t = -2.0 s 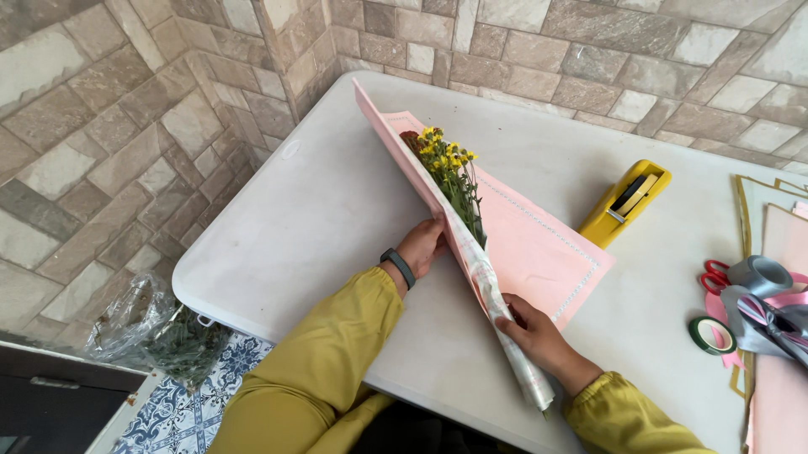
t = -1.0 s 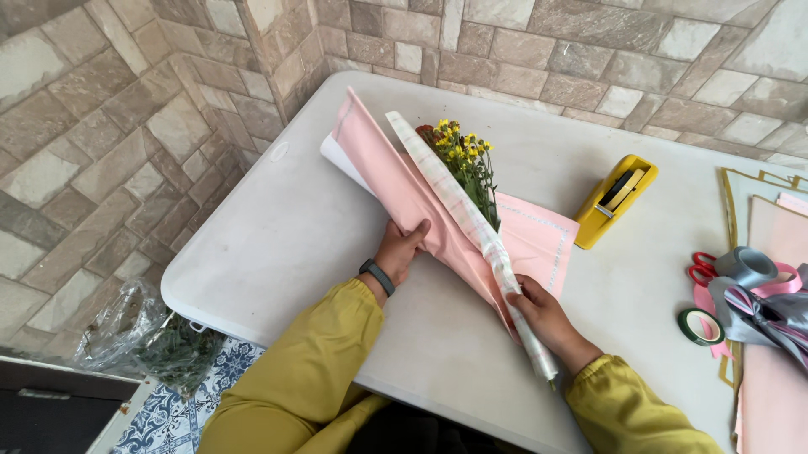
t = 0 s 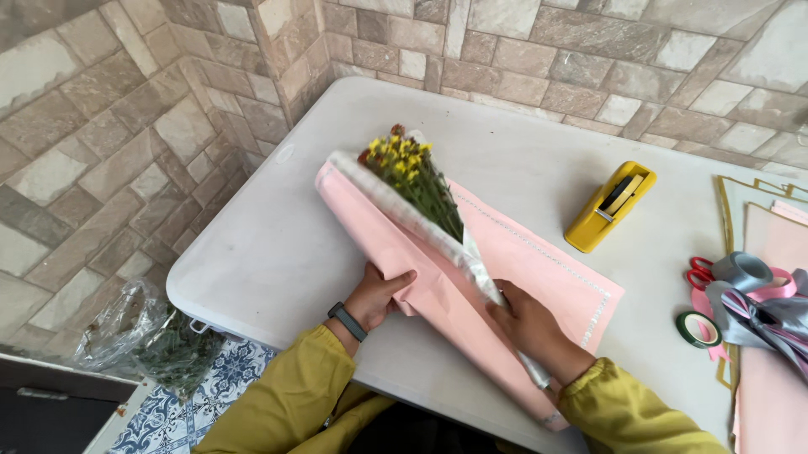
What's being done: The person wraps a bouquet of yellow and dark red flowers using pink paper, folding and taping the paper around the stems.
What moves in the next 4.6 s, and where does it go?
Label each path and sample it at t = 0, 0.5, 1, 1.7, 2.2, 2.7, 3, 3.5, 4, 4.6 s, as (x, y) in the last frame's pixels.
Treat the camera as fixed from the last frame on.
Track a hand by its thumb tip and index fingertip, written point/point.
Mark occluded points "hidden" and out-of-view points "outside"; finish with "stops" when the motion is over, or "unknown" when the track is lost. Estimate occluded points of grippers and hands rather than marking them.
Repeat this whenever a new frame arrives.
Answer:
flower bouquet in white plaid wrap: (452, 230) (453, 207) (456, 199) (455, 198) (475, 216) (435, 245) (435, 244) (440, 254) stops
pink wrapping paper sheet: (448, 271) (436, 255) (441, 246) (445, 254) (447, 248) (464, 245) (460, 244) stops
left hand: (417, 271)/(390, 256) (370, 310)/(309, 259) (434, 313)/(475, 305) (452, 343)/(459, 318) (450, 313)/(449, 265) (409, 287)/(411, 253) (409, 287)/(416, 258) (417, 298)/(412, 266) (419, 298)/(414, 276) (450, 321)/(460, 293)
right hand: (489, 305)/(491, 282) (485, 270)/(492, 252) (494, 255)/(497, 242) (490, 262)/(495, 249) (502, 298)/(513, 276) (479, 327)/(477, 301) (478, 328)/(477, 300) (497, 339)/(489, 305) stops

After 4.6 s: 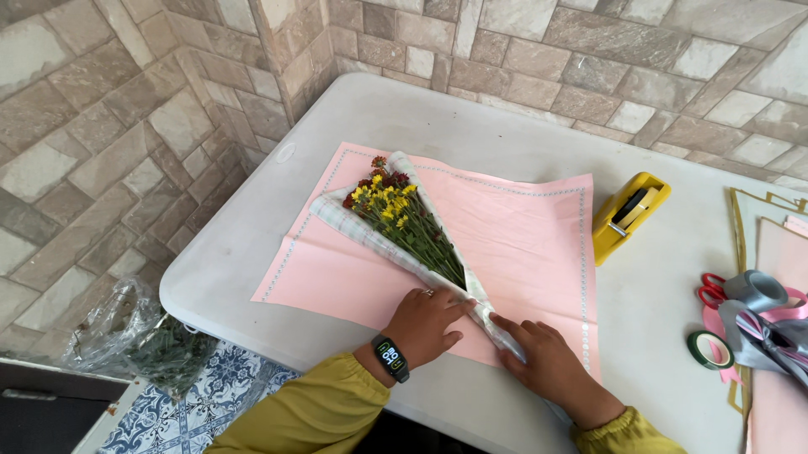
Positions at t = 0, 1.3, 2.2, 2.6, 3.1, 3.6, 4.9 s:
flower bouquet in white plaid wrap: (446, 265) (444, 261) (444, 264) (443, 262) (444, 261) (445, 262) (493, 297)
left hand: (457, 332)/(468, 303) (294, 254)/(252, 228) (351, 292)/(334, 264) (391, 318)/(404, 287) (378, 317)/(397, 280) (395, 316)/(406, 291) (380, 296)/(391, 279)
right hand: (501, 355)/(494, 317) (500, 349)/(494, 311) (500, 349)/(494, 314) (499, 348)/(493, 312) (500, 348)/(493, 313) (491, 357)/(488, 317) (455, 330)/(455, 329)

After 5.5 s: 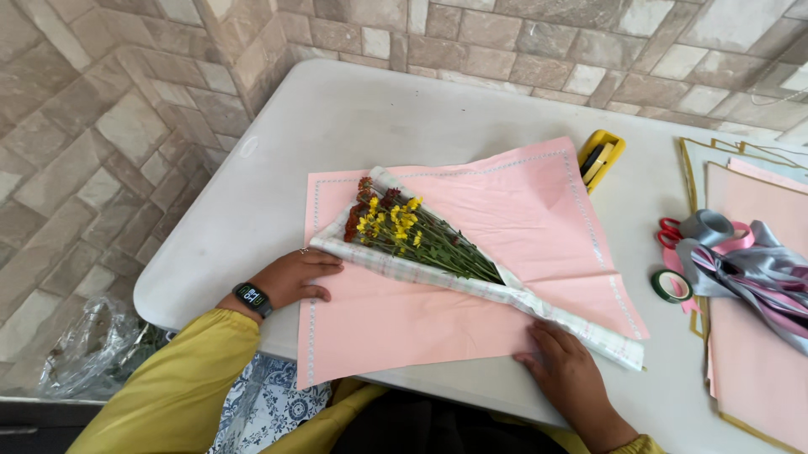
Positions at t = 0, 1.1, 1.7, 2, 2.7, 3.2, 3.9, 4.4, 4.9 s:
flower bouquet in white plaid wrap: (477, 269) (477, 269) (477, 269) (477, 269) (473, 266) (456, 258) (450, 259) (458, 273) (444, 270)
pink wrapping paper sheet: (480, 246) (483, 245) (479, 243) (479, 242) (487, 241) (478, 235) (476, 228) (475, 236) (474, 238)
left hand: (331, 297)/(343, 269) (322, 261)/(325, 262) (319, 255)/(330, 252) (321, 252)/(325, 251) (459, 336)/(456, 310) (452, 313)/(439, 290) (370, 226)/(378, 228) (231, 191)/(265, 194) (489, 342)/(518, 316)
right hand: (520, 354)/(533, 329) (553, 322)/(553, 312) (555, 311)/(549, 299) (552, 309)/(545, 306) (537, 308)/(537, 295) (530, 305)/(525, 302) (523, 307)/(517, 301) (536, 311)/(528, 305) (525, 311)/(516, 297)

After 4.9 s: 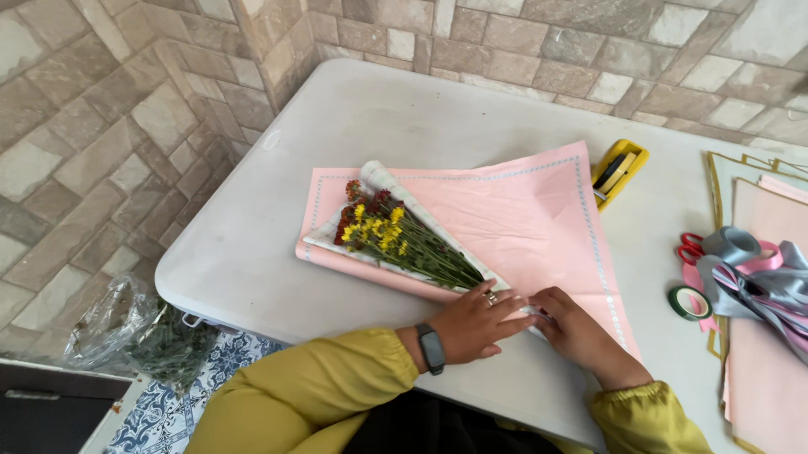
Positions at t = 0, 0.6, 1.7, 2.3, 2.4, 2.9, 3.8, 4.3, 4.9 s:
flower bouquet in white plaid wrap: (454, 270) (445, 267) (425, 259) (415, 262) (416, 264) (414, 257) (417, 246) (445, 263) (444, 261)
pink wrapping paper sheet: (486, 240) (488, 231) (452, 216) (441, 220) (443, 220) (444, 220) (459, 219) (476, 228) (476, 231)
left hand: (495, 345)/(526, 321) (498, 328)/(504, 290) (501, 304)/(488, 276) (493, 302)/(482, 267) (494, 303)/(487, 255) (496, 297)/(491, 248) (465, 305)/(488, 267) (459, 236)/(481, 215) (438, 231)/(454, 214)
right hand: (534, 317)/(526, 302) (534, 348)/(535, 312) (548, 295)/(549, 260) (550, 272)/(551, 269) (560, 275)/(559, 272) (530, 315)/(533, 276) (481, 306)/(494, 275) (489, 297)/(492, 274) (490, 295)/(497, 272)

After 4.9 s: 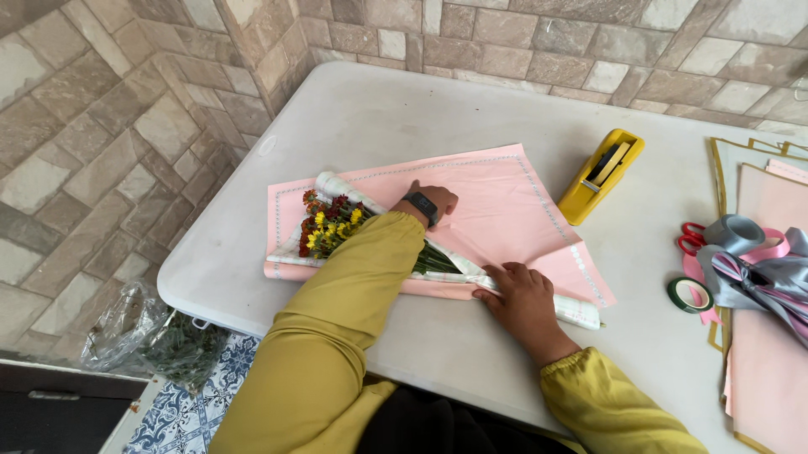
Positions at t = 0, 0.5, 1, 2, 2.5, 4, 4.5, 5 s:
flower bouquet in white plaid wrap: (436, 261) (432, 259) (435, 256) (435, 262) (425, 253) (418, 245) (413, 246) (417, 197)
pink wrapping paper sheet: (467, 230) (461, 229) (454, 228) (454, 227) (445, 219) (440, 215) (433, 216) (435, 159)
left hand: (431, 230)/(448, 213) (406, 215)/(415, 203) (367, 174)/(371, 167) (363, 173)/(356, 159) (472, 316)/(493, 265) (474, 278)/(482, 257) (472, 277)/(483, 257) (469, 243)/(487, 229)
right hand: (479, 293)/(486, 270) (479, 293)/(490, 272) (480, 299)/(510, 283) (480, 300)/(517, 289) (483, 302)/(514, 286) (589, 265)/(587, 259) (490, 303)/(491, 250) (495, 273)/(502, 249)

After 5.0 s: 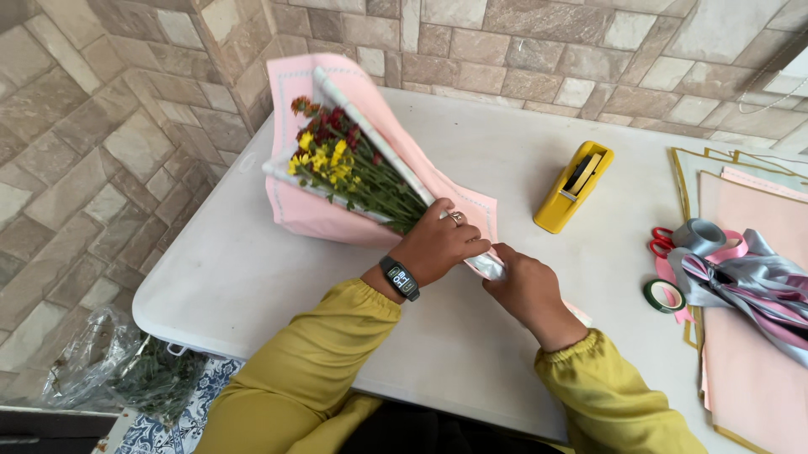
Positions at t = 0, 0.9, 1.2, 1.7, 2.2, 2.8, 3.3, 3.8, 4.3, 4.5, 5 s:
flower bouquet in white plaid wrap: (407, 212) (458, 184) (441, 196) (431, 201) (448, 212) (478, 225) (453, 208) (463, 209) (450, 218) (452, 219) (460, 221)
pink wrapping paper sheet: (423, 174) (506, 172) (491, 177) (473, 185) (489, 198) (529, 214) (498, 204) (498, 214) (475, 220) (479, 221) (485, 226)
left hand: (460, 256)/(477, 242) (479, 238)/(452, 169) (490, 233)/(451, 178) (485, 230)/(430, 193) (487, 249)/(441, 195) (498, 280)/(472, 213) (491, 248)/(452, 197) (501, 241)/(446, 184) (472, 233)/(425, 204) (475, 239)/(429, 217) (482, 244)/(449, 233)
right hand: (486, 284)/(492, 261) (498, 280)/(512, 258) (481, 287)/(502, 247) (482, 299)/(479, 242) (514, 201)/(514, 189) (587, 108)/(571, 95) (540, 203)/(555, 192) (525, 226)/(462, 227) (486, 336)/(479, 325) (497, 359)/(489, 324) (482, 365)/(493, 316)

